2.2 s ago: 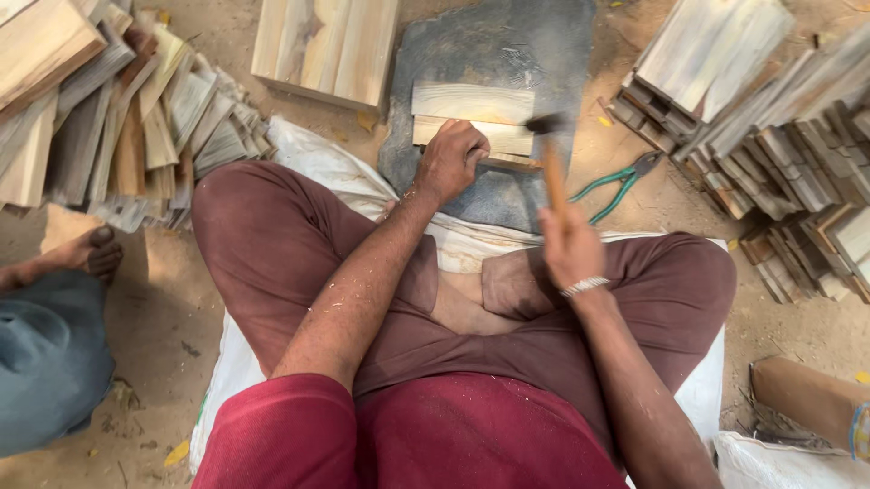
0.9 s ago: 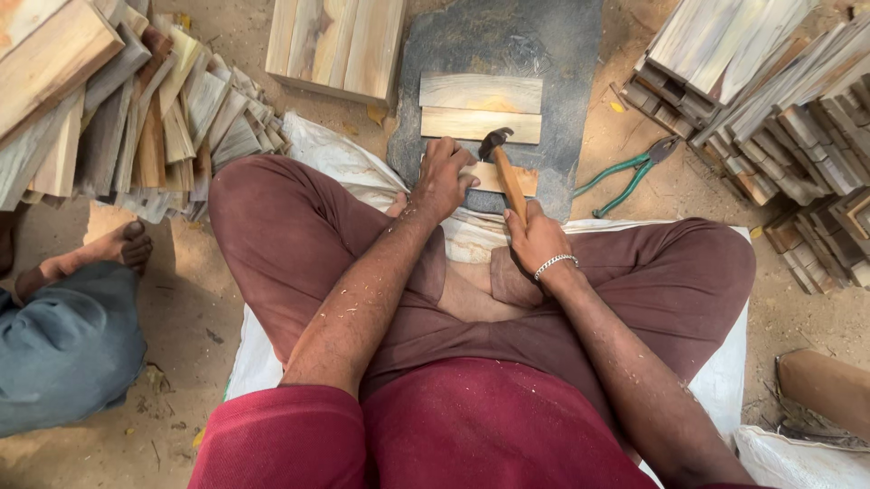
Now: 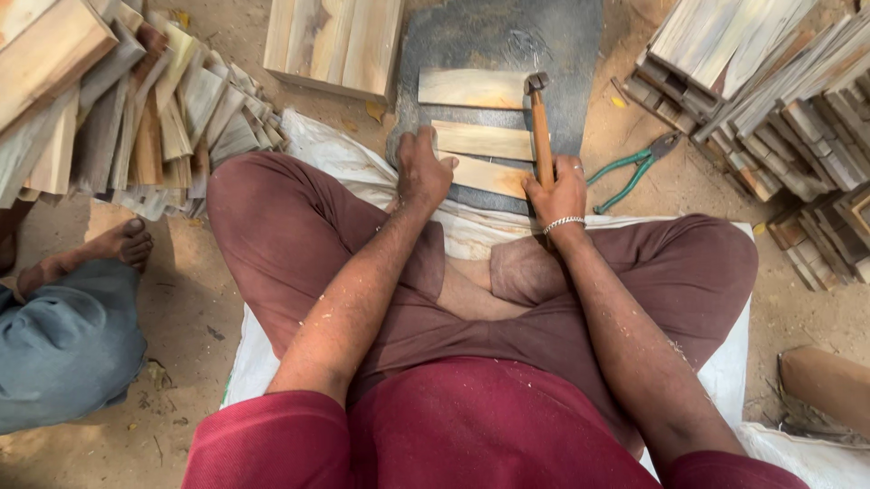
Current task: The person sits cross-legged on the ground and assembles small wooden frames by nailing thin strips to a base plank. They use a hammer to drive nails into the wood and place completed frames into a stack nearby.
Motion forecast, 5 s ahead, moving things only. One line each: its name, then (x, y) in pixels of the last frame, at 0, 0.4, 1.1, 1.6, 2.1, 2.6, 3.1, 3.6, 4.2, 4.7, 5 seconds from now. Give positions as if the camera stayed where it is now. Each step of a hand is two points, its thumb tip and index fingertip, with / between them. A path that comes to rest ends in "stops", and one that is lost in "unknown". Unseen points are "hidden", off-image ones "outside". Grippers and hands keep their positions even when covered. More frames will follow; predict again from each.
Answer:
claw hammer with wooden handle: (541, 130) (539, 134) (637, 48) (558, 110) (588, 154) (635, 155) (545, 154) (582, 169) (608, 157) (594, 170) (606, 164)
short wooden strip with orange patch: (484, 175) (482, 178) (495, 178) (495, 176) (502, 138) (497, 140) (497, 134) (487, 168) (494, 154) (503, 167) (500, 169)
pale wooden strip: (481, 140) (486, 144) (489, 143) (488, 139) (506, 127) (504, 126) (499, 123) (476, 143) (494, 139) (489, 144) (494, 146)
left hand: (456, 164)/(434, 134) (452, 166)/(433, 137) (472, 186)/(476, 163) (474, 184)/(477, 163) (451, 138)/(461, 131) (452, 132)/(464, 127) (448, 142)/(462, 125) (454, 175)/(452, 140) (451, 161)/(459, 142) (478, 197)/(479, 138) (476, 174)/(473, 130)
right hand: (528, 181)/(549, 168) (524, 181)/(546, 171) (596, 83)/(604, 87) (580, 139)/(584, 123) (573, 198)/(616, 145) (544, 194)/(548, 138) (548, 195)/(557, 143) (562, 210)/(597, 164) (580, 212)/(624, 165) (575, 212)/(616, 167) (582, 209)/(627, 166)

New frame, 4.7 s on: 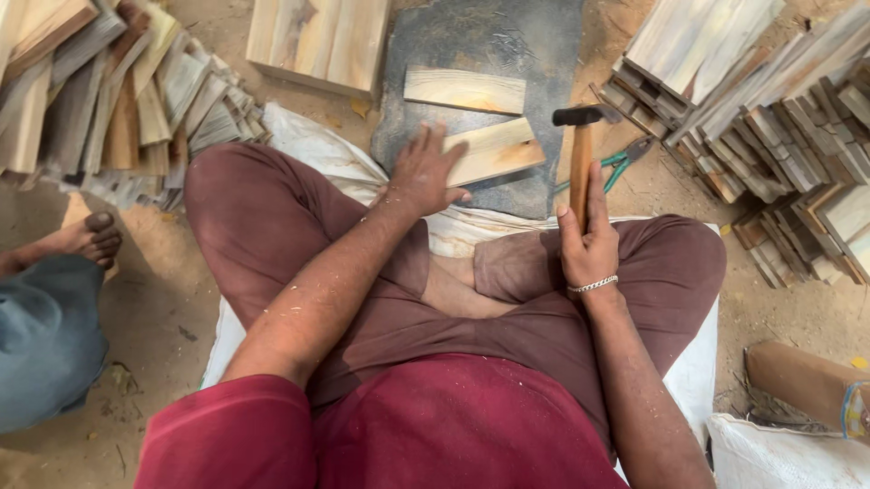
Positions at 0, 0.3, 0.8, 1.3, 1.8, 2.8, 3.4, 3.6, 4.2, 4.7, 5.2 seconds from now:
claw hammer with wooden handle: (580, 166) (591, 160) (537, 163) (540, 164) (539, 167) (536, 167) (578, 163) (532, 160) (737, 248) (522, 160) (505, 148)
short wooden strip with orange patch: (492, 163) (489, 165) (491, 149) (496, 141) (496, 141) (490, 147) (491, 144) (492, 146) (493, 137) (484, 145) (482, 183)
pale wooden strip: (478, 140) (483, 143) (488, 138) (497, 133) (497, 133) (492, 141) (494, 135) (492, 136) (493, 128) (482, 137) (477, 155)
left hand: (466, 195)/(468, 135) (464, 171)/(461, 128) (471, 148)/(470, 136) (494, 57)/(497, 54) (483, 53)/(493, 47) (486, 132)/(486, 135) (486, 131)/(485, 132) (486, 131)/(483, 131) (481, 140)/(485, 107) (478, 140)/(481, 111) (478, 176)/(468, 144)
right hand: (562, 207)/(602, 163) (569, 204)/(612, 162) (534, 210)/(554, 158) (537, 210)/(558, 161) (534, 212)/(556, 162) (531, 212)/(553, 162) (555, 203)/(589, 154) (546, 210)/(566, 156) (588, 224)/(598, 195) (529, 212)/(540, 161) (509, 187)/(524, 139)

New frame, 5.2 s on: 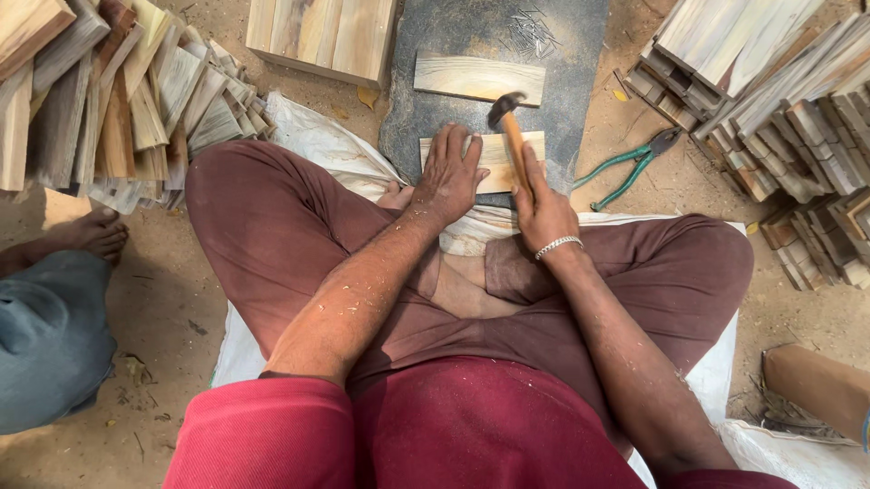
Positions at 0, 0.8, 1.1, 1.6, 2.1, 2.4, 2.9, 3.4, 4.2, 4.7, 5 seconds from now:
claw hammer with wooden handle: (515, 144) (557, 114) (557, 119) (560, 120) (560, 122) (608, 80) (667, 32) (591, 137) (686, 193) (557, 178) (768, 286)
short wooden strip with orange patch: (489, 179) (491, 188) (492, 190) (493, 189) (498, 195) (499, 191) (498, 198) (495, 194) (496, 174) stops
pale wooden strip: (485, 149) (491, 158) (493, 161) (493, 162) (498, 167) (499, 162) (498, 169) (497, 170) (501, 163) stops
wide pale wooden strip with grey grain: (478, 79) (494, 111) (506, 119) (506, 122) (508, 127) (506, 117) (506, 128) (509, 130) (512, 148) stops
left hand: (486, 171)/(476, 137) (462, 147)/(449, 111) (461, 148)/(452, 114) (462, 150)/(449, 108) (484, 198)/(489, 132) (481, 202)/(493, 140) (478, 203)/(492, 144) (486, 145)/(453, 84) (437, 155)/(454, 144) (437, 164)/(457, 143) (444, 153)/(456, 143)
right hand: (518, 185)/(535, 135) (537, 156)/(558, 137) (539, 161)/(565, 143) (542, 161)/(570, 145) (541, 162)/(567, 148) (588, 121)/(589, 123) (629, 53)/(629, 52) (558, 149)/(564, 146) (614, 207)/(621, 189) (574, 213)/(589, 209) (640, 237)/(643, 224)

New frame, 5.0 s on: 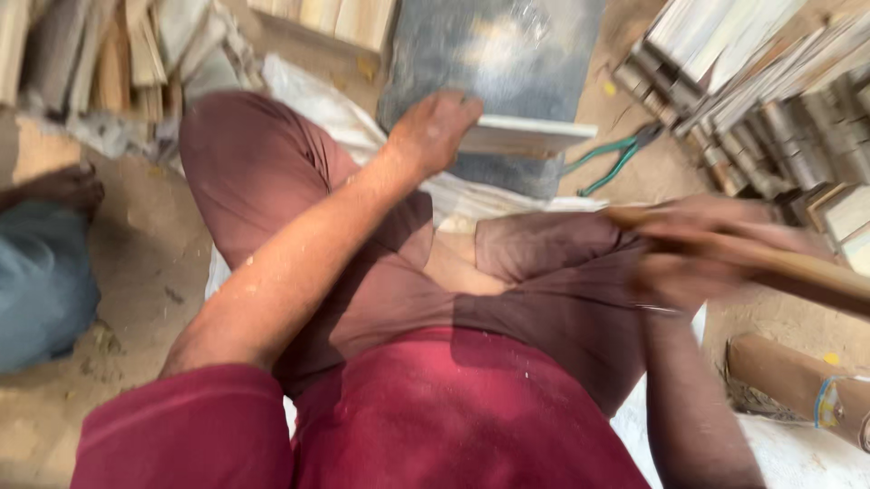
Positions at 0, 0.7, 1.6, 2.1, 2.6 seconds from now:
claw hammer with wooden handle: (775, 266) (588, 127) (551, 188) (595, 113) (551, 191)
short wooden strip with orange patch: (508, 149) (498, 153) (486, 125) (509, 99) (502, 96)
pale wooden strip: (514, 139) (502, 123) (496, 93) (523, 87) (516, 75)
wide pale wooden strip with grey grain: (525, 126) (514, 93) (511, 56) (526, 70) (513, 52)
left hand: (461, 127)/(475, 117) (463, 144)/(486, 117) (473, 81)/(453, 64) (509, 83)/(506, 71) (495, 74)/(484, 63)
right hand: (656, 216)/(658, 206) (568, 175)/(612, 134) (542, 196)/(556, 169) (578, 168)/(607, 113) (540, 220)/(570, 170)

